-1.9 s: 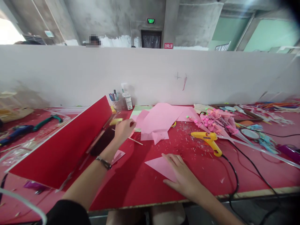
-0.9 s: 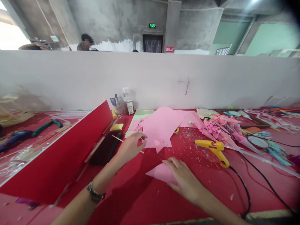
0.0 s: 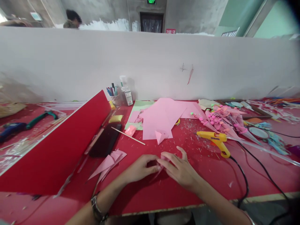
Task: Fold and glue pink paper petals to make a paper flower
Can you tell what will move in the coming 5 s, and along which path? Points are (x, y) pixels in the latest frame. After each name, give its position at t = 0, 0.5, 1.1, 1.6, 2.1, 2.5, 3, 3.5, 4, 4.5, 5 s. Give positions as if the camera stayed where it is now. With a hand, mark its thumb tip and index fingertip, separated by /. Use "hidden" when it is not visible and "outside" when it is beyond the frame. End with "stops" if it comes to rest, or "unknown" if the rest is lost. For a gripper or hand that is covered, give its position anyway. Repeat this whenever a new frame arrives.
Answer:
pink paper square folded into a petal: (159, 166) (160, 166) (159, 180) (161, 174) stops
left hand: (160, 167)/(161, 167) (156, 164)/(153, 168) (141, 180)/(152, 168) (151, 190)/(158, 184) (148, 176)/(146, 182) (146, 175)/(145, 181) (145, 177)/(150, 171) (142, 185)/(154, 169) stops
right hand: (167, 166)/(158, 160) (170, 169)/(164, 168) (175, 179)/(168, 180) (177, 180)/(171, 181) (172, 170)/(176, 177) (170, 168)/(176, 175) (170, 168)/(175, 174) (170, 168)/(175, 173) (155, 195)/(148, 184) (169, 192)/(163, 180) (190, 182)/(182, 172)

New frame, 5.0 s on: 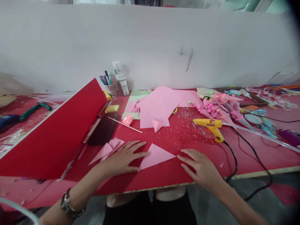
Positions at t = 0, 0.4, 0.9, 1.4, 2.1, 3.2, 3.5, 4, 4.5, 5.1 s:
pink paper square folded into a petal: (156, 156) (157, 154) (160, 138) (159, 140) (160, 149) (152, 126) (151, 125) (151, 126) (151, 124) (151, 127)
left hand: (139, 169)/(149, 153) (148, 170)/(155, 149) (158, 140)/(156, 141) (138, 131)/(136, 134) (157, 139)/(153, 147) (153, 136)/(147, 118) (156, 136)/(152, 123) (141, 127)/(147, 127) (142, 126)/(147, 126) (149, 129)/(151, 131)
right hand: (184, 164)/(177, 156) (166, 163)/(159, 145) (164, 139)/(164, 141) (168, 132)/(168, 136) (163, 137)/(164, 141) (156, 127)/(158, 132) (157, 136)/(153, 123) (161, 126)/(160, 115) (161, 128)/(156, 127) (159, 127)/(159, 133)

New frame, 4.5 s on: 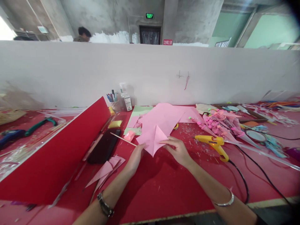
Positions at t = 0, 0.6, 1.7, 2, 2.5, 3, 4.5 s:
pink paper square folded into a petal: (154, 141) (154, 144) (156, 141) (156, 142) (158, 143) (158, 146) (156, 147)
left hand: (145, 143)/(150, 142) (152, 146)/(154, 148) (156, 148)/(155, 149) (155, 148)/(154, 155) (157, 151)/(156, 154) (156, 154)/(157, 154) (158, 152)/(153, 158)
right hand: (164, 145)/(159, 144) (162, 145)/(162, 150) (159, 146)/(159, 151) (158, 148)/(159, 153) (158, 150)/(158, 153) (158, 151)/(157, 153) (160, 148)/(162, 153)

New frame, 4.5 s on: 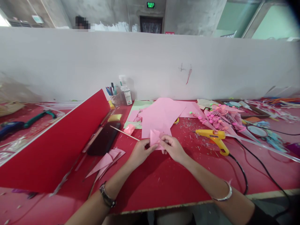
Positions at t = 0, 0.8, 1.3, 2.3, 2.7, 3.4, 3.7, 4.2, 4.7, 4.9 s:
pink paper square folded into a petal: (156, 140) (160, 146) (159, 146) (156, 141) (154, 143) (155, 150) (155, 151) (153, 149) (152, 147) (153, 146)
left hand: (157, 144)/(153, 151) (154, 142)/(151, 153) (156, 144)/(150, 154) (158, 146)/(155, 155) (152, 139)/(149, 150) (153, 141)/(149, 150) (154, 142)/(151, 148) (150, 137)/(150, 143) stops
right hand: (159, 141)/(161, 146) (159, 142)/(158, 146) (158, 145)/(158, 149) (156, 151)/(158, 157) (157, 152)/(156, 159) (156, 152)/(162, 159) (156, 153)/(165, 158) (156, 154)/(153, 142) (159, 152)/(154, 147) (156, 156)/(153, 148)

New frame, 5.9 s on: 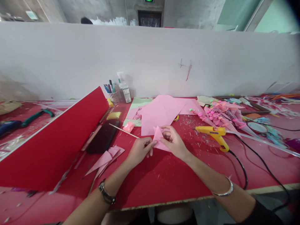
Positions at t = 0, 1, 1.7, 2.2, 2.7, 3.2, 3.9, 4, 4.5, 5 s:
left hand: (157, 143)/(152, 151) (154, 136)/(154, 145) (159, 143)/(161, 151) (159, 147)/(160, 154) (160, 147)/(160, 156) (160, 148)/(159, 156) (157, 141)/(157, 148) (158, 142)/(157, 148) (158, 144)/(158, 152) (159, 148)/(158, 156)
right hand: (160, 139)/(161, 128) (162, 138)/(156, 134) (159, 141)/(163, 141) (158, 142)/(160, 144) (160, 140)/(161, 148) (162, 135)/(167, 145) (158, 140)/(159, 148) (159, 140)/(159, 148) (159, 142)/(161, 151) (158, 144)/(160, 154)

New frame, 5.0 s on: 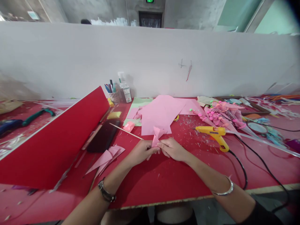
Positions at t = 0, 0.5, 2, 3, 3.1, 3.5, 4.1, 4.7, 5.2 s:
pink paper square folded into a petal: (156, 141) (157, 138) (146, 134) (150, 141) (150, 140) (150, 138) (149, 140) stops
folded pink paper petal: (158, 131) (158, 131) (162, 135) (158, 144) stops
left hand: (159, 148)/(158, 155) (159, 145)/(157, 150) (154, 139)/(149, 128) (152, 135)/(155, 141) (153, 135)/(154, 143) (157, 140)/(155, 143) (157, 140)/(158, 142) (157, 142)/(154, 150) (156, 140)/(156, 150)
right hand: (158, 144)/(160, 154) (161, 137)/(159, 136) (162, 135)/(161, 134) (156, 141)/(159, 142) (156, 142)/(159, 141) (156, 142)/(159, 138) (155, 145)/(157, 153) (155, 148)/(159, 157) (157, 141)/(159, 154)

